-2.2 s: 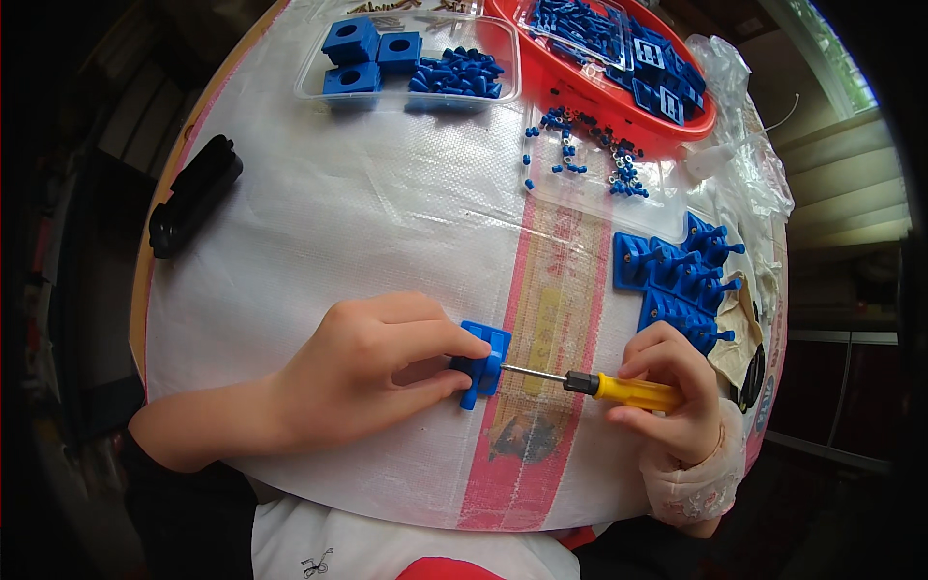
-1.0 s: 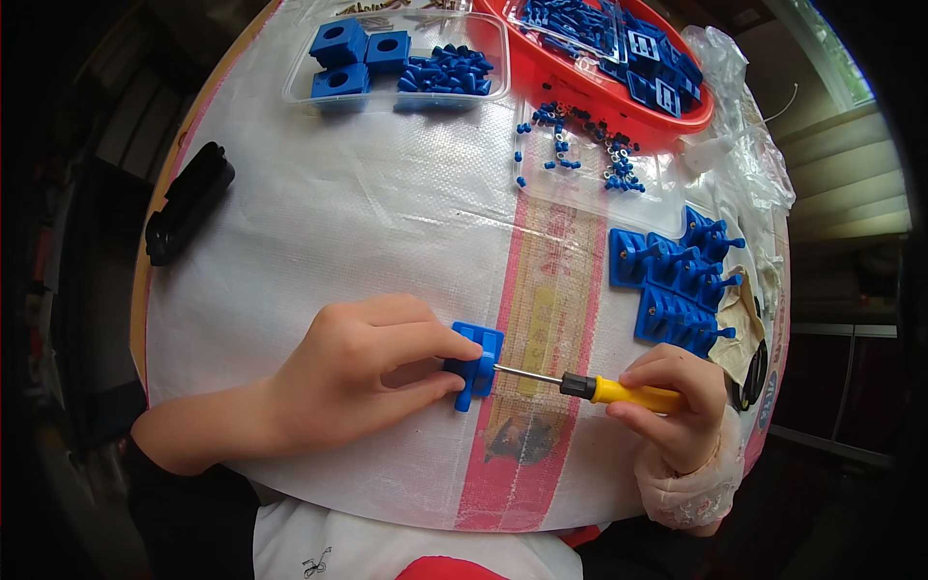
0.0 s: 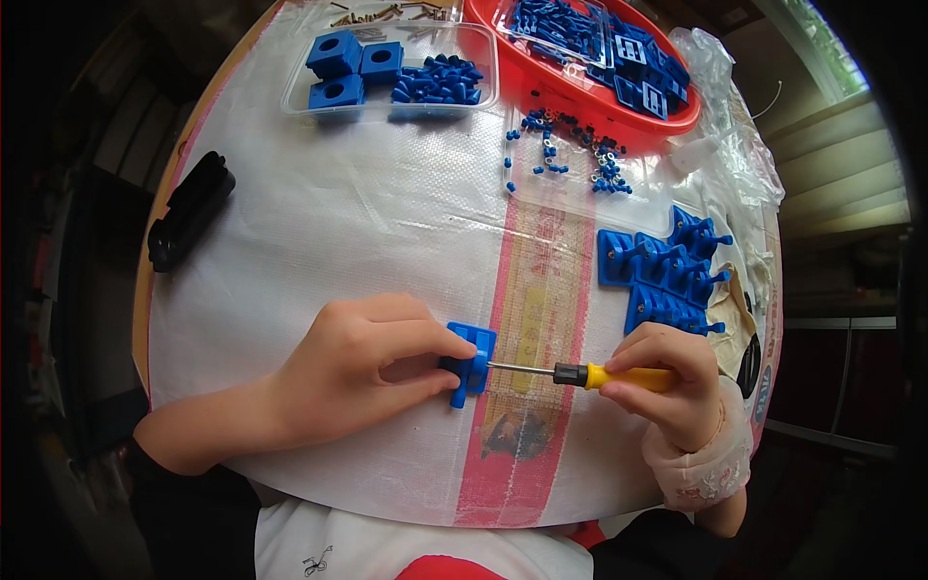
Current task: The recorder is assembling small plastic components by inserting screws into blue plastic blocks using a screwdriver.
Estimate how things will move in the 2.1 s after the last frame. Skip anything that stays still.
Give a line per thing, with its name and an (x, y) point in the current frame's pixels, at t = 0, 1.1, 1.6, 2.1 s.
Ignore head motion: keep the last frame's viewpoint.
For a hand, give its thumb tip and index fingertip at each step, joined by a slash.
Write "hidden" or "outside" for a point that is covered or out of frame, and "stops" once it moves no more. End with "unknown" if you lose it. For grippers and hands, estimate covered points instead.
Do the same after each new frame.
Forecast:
yellow-handled screwdriver: (586, 376) (580, 406) stops
right hand: (599, 392)/(610, 369) (590, 434)/(604, 402) (591, 429)/(598, 403) (598, 432)/(588, 407)

